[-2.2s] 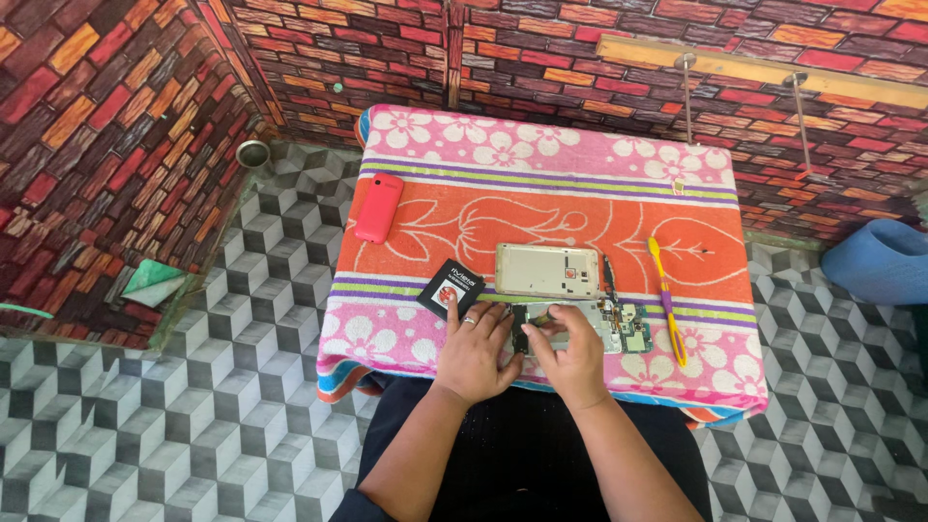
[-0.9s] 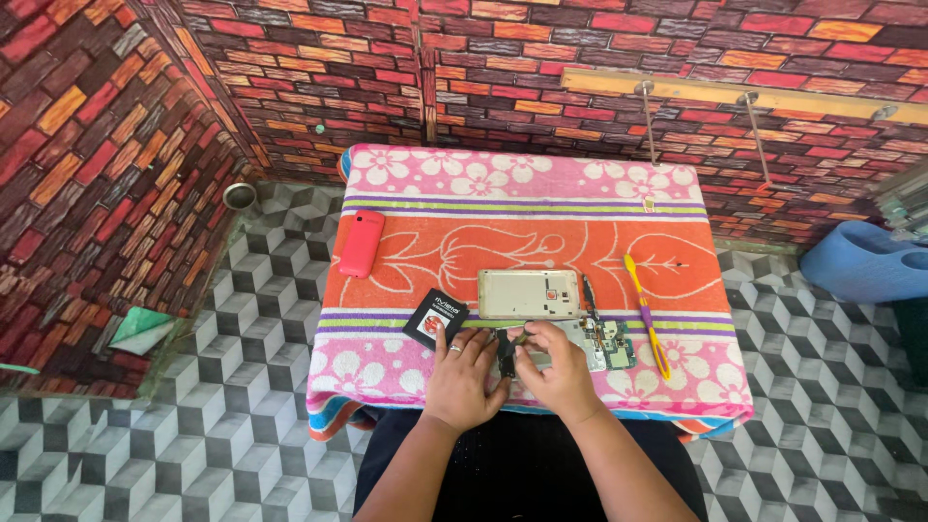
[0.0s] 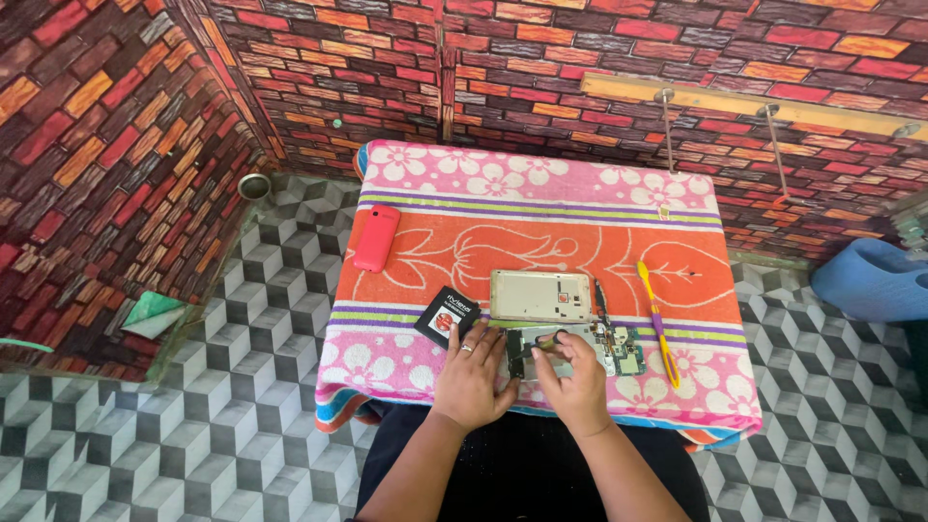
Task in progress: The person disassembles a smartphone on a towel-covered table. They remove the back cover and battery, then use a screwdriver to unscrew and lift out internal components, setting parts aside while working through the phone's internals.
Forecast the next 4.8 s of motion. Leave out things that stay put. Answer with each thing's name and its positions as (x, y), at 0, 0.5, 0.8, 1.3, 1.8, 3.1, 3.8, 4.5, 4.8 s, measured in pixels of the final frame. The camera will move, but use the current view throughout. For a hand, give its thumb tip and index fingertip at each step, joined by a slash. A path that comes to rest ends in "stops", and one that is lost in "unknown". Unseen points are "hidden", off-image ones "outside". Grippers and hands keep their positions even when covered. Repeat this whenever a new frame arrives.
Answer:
small dark screwdriver: (547, 341) (556, 343) (548, 318) (539, 317) (539, 321) (523, 308) stops
right hand: (534, 354)/(558, 335) (547, 353)/(575, 333) (545, 328)/(572, 309) (532, 328)/(555, 308) (532, 330)/(555, 311) (516, 317)/(533, 294) stops

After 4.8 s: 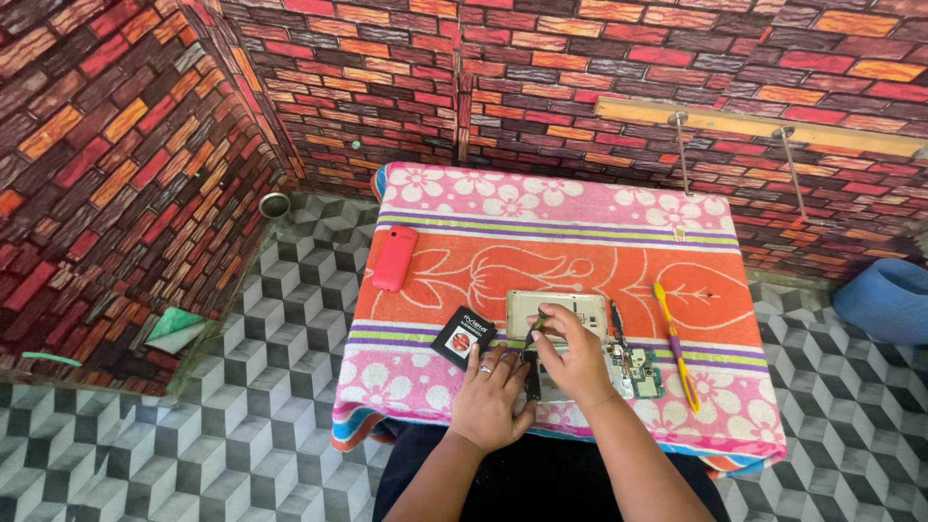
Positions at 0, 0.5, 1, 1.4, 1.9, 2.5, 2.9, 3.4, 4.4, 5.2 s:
small dark screwdriver: (538, 323) (535, 325) (537, 329) (539, 326) (542, 329) (544, 328) (543, 331) (546, 330) (562, 334) (561, 336)
right hand: (533, 335)/(544, 307) (527, 334)/(540, 307) (531, 335)/(543, 312) (534, 335)/(547, 305) (538, 338)/(552, 313) (540, 338)/(557, 311) (539, 341)/(556, 315) (539, 341)/(558, 315) (557, 344)/(582, 320) (556, 345)/(579, 322)

